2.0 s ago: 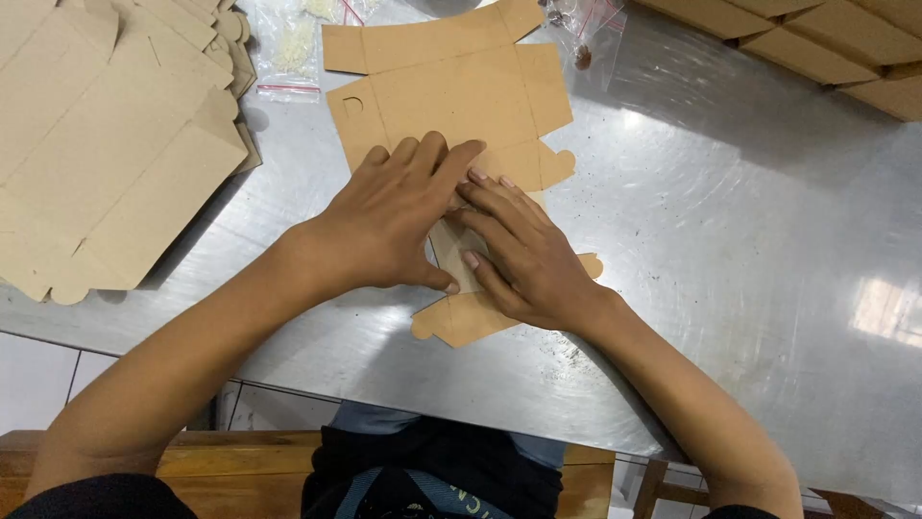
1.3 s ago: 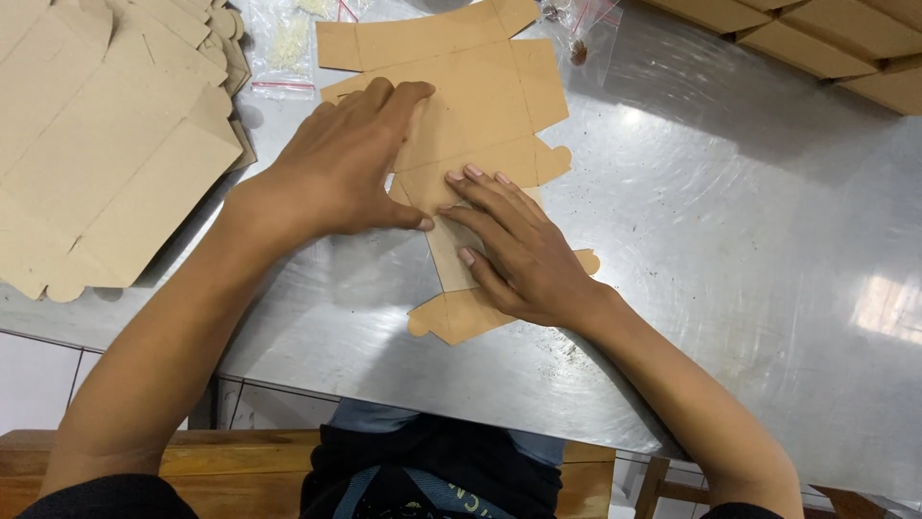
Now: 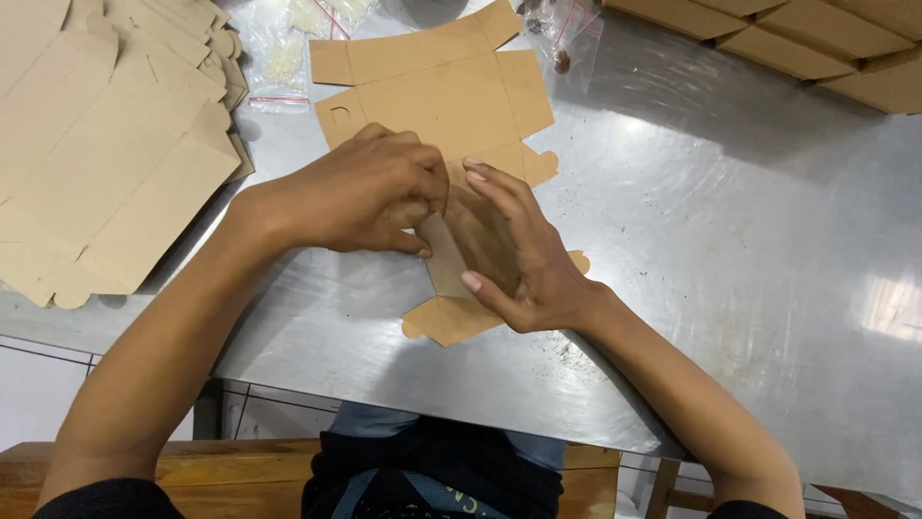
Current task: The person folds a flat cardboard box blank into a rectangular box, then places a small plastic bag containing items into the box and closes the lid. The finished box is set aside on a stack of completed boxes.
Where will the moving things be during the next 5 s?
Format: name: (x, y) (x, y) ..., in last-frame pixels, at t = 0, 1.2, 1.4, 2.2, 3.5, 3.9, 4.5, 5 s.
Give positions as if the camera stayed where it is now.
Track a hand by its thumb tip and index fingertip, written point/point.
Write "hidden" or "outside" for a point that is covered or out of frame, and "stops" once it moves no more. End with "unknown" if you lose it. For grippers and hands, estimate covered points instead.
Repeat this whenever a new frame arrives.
flat brown cardboard box blank: (455, 166) (453, 166) (496, 134) (453, 186) (470, 182) (453, 185) (430, 182) (430, 186)
left hand: (425, 257)/(419, 223) (421, 161)/(410, 117) (461, 153)/(415, 66) (505, 255)/(514, 164) (485, 236)/(496, 141) (492, 248)/(497, 150) (361, 105)/(396, 10) (487, 247)/(484, 131)
right hand: (463, 272)/(471, 180) (519, 230)/(497, 215) (539, 222)/(529, 241) (547, 223)/(554, 254) (614, 160)/(606, 103) (552, 190)/(518, 151) (484, 235)/(484, 177) (487, 256)/(514, 131)

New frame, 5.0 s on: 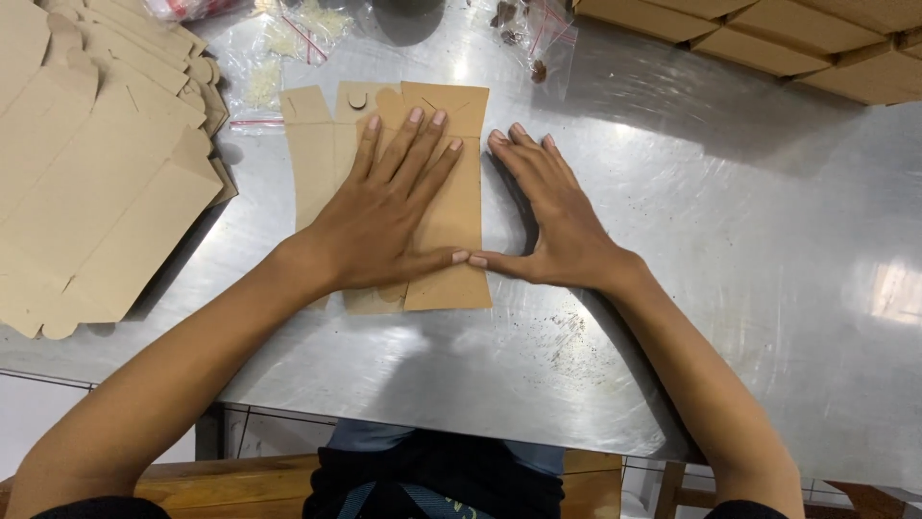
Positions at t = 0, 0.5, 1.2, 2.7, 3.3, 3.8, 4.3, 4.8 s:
left hand: (470, 256)/(461, 141) (466, 295)/(473, 167) stops
right hand: (470, 264)/(490, 141) (468, 280)/(499, 131) (470, 191)/(509, 103) (471, 286)/(490, 120) (471, 208)/(497, 112) (477, 192)/(495, 115) (477, 197)/(496, 115) (466, 252)/(494, 114)

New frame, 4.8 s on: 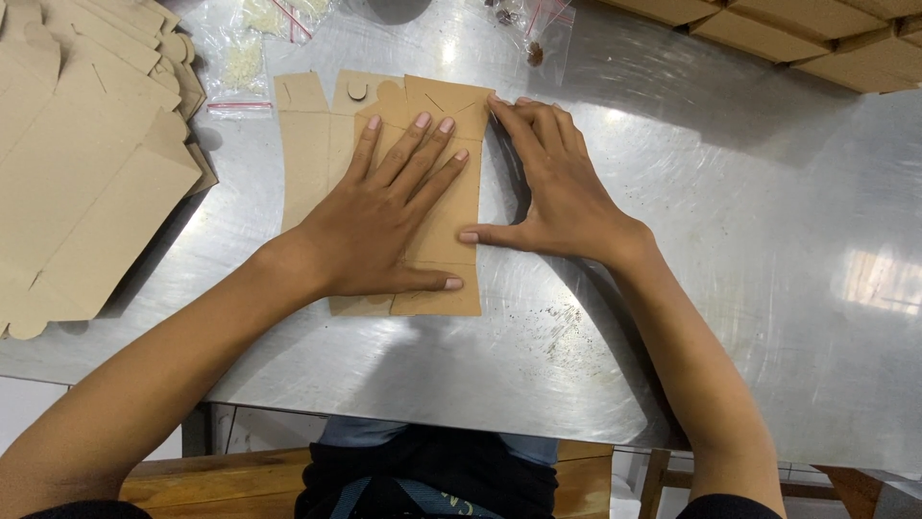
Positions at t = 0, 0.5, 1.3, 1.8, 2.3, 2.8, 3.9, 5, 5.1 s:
flat brown cardboard box blank: (406, 195) (405, 195) (404, 195) (404, 196) (404, 196) (408, 197) (410, 213) (463, 238) (473, 241)
left hand: (462, 286)/(466, 152) (462, 287)/(466, 154) (461, 286)/(466, 152) (461, 286)/(466, 152) (461, 286)/(466, 155) (461, 249)/(449, 120) (439, 169)/(414, 106) (496, 279)/(541, 230) (504, 310)/(537, 260)
right hand: (461, 242)/(490, 97) (462, 262)/(483, 108) (469, 178)/(487, 107) (481, 149)/(487, 111) (468, 187)/(484, 111) (466, 234)/(484, 113) (505, 255)/(499, 212) (619, 226)/(595, 151) (594, 238)/(587, 163)

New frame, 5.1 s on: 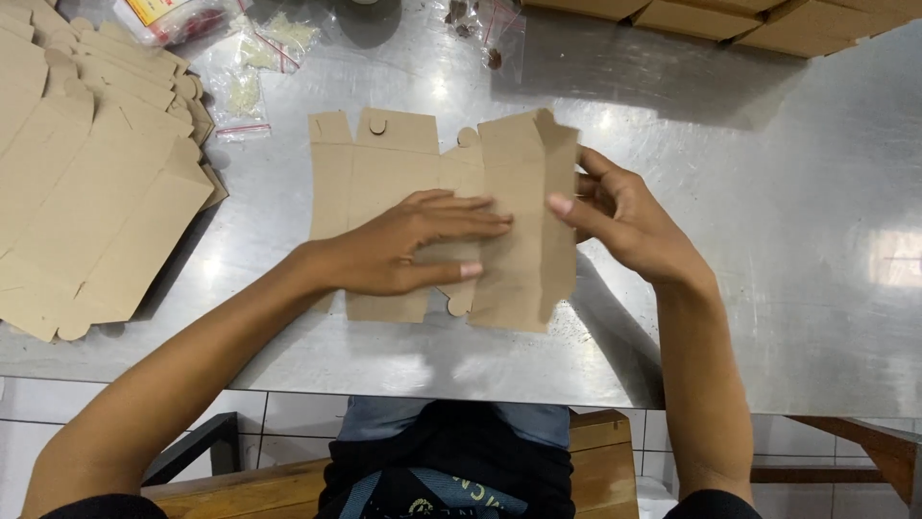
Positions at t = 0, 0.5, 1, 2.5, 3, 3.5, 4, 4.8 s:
flat brown cardboard box blank: (449, 219) (481, 217) (479, 221) (433, 220) stops
left hand: (480, 272)/(511, 232) (469, 281)/(490, 203) (474, 291)/(498, 196) (419, 163)/(423, 97) (459, 253)/(453, 157) (456, 234)/(455, 133) (401, 174)/(379, 151) (408, 197)/(387, 151)
right hand: (551, 200)/(546, 143) (587, 173)/(570, 167) (580, 171)/(561, 174) (490, 250)/(503, 150) (490, 255)/(511, 139) (497, 177)/(517, 140) (491, 218)/(512, 150) (495, 198)/(506, 157)

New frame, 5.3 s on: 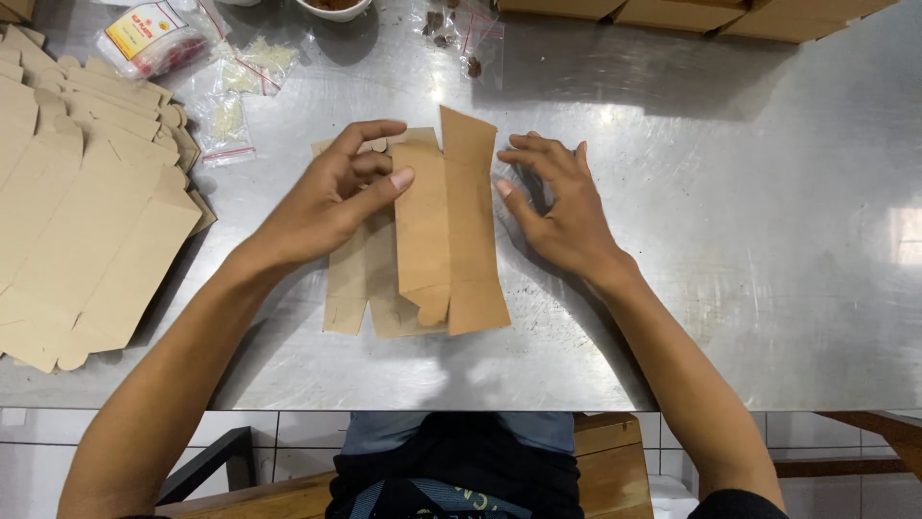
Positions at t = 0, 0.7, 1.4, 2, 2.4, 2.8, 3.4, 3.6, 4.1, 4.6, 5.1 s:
flat brown cardboard box blank: (428, 231) (470, 226) (477, 229) (440, 226) (466, 236) (475, 236) (471, 235) (472, 235) stops
left hand: (402, 182)/(401, 130) (487, 334)/(527, 265) (358, 181)/(335, 153) (335, 132)/(316, 83) (424, 217)/(439, 187) (422, 209)/(409, 140) (425, 229)/(408, 127) (429, 261)/(418, 132) (431, 291)/(431, 143) (423, 192)/(407, 120) (430, 263)/(432, 144)
right hand: (501, 183)/(498, 157) (613, 150)/(607, 104) (493, 236)/(478, 207) (486, 238)/(477, 185) (510, 238)/(498, 185) (548, 162)/(544, 121) (485, 227)/(470, 185) (485, 228)/(470, 186) (485, 226)/(471, 186) (484, 226)/(470, 187) (491, 222)/(484, 167)

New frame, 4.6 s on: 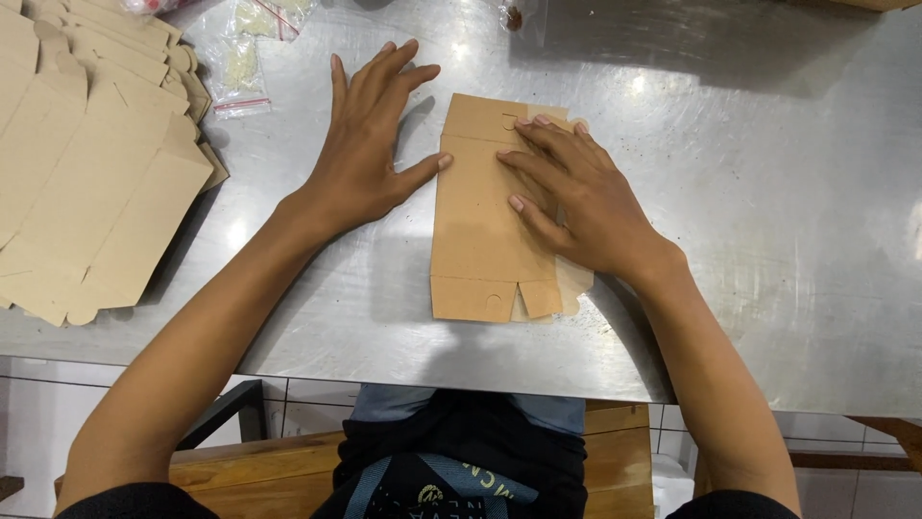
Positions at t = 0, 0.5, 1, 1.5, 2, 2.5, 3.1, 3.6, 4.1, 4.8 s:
flat brown cardboard box blank: (501, 209) (506, 210) (510, 201) (499, 132) (490, 134) (455, 116) (454, 114) (450, 101) (418, 133) (416, 135)
left hand: (449, 158)/(437, 75) (452, 235)/(463, 104) (473, 284)/(508, 182) (443, 140)/(447, 85) (436, 173)/(447, 78) (272, 28)/outside (459, 255)/(490, 201) (461, 182)/(473, 189) (479, 190)/(488, 188) (489, 208)/(493, 199)
right hand: (514, 200)/(501, 154) (521, 194)/(518, 133) (624, 132)/(611, 106) (583, 149)/(568, 127) (522, 207)/(488, 157) (531, 270)/(516, 177) (524, 227)/(512, 211) (530, 206)/(522, 204) (508, 229)/(509, 178) (501, 242)/(494, 186)

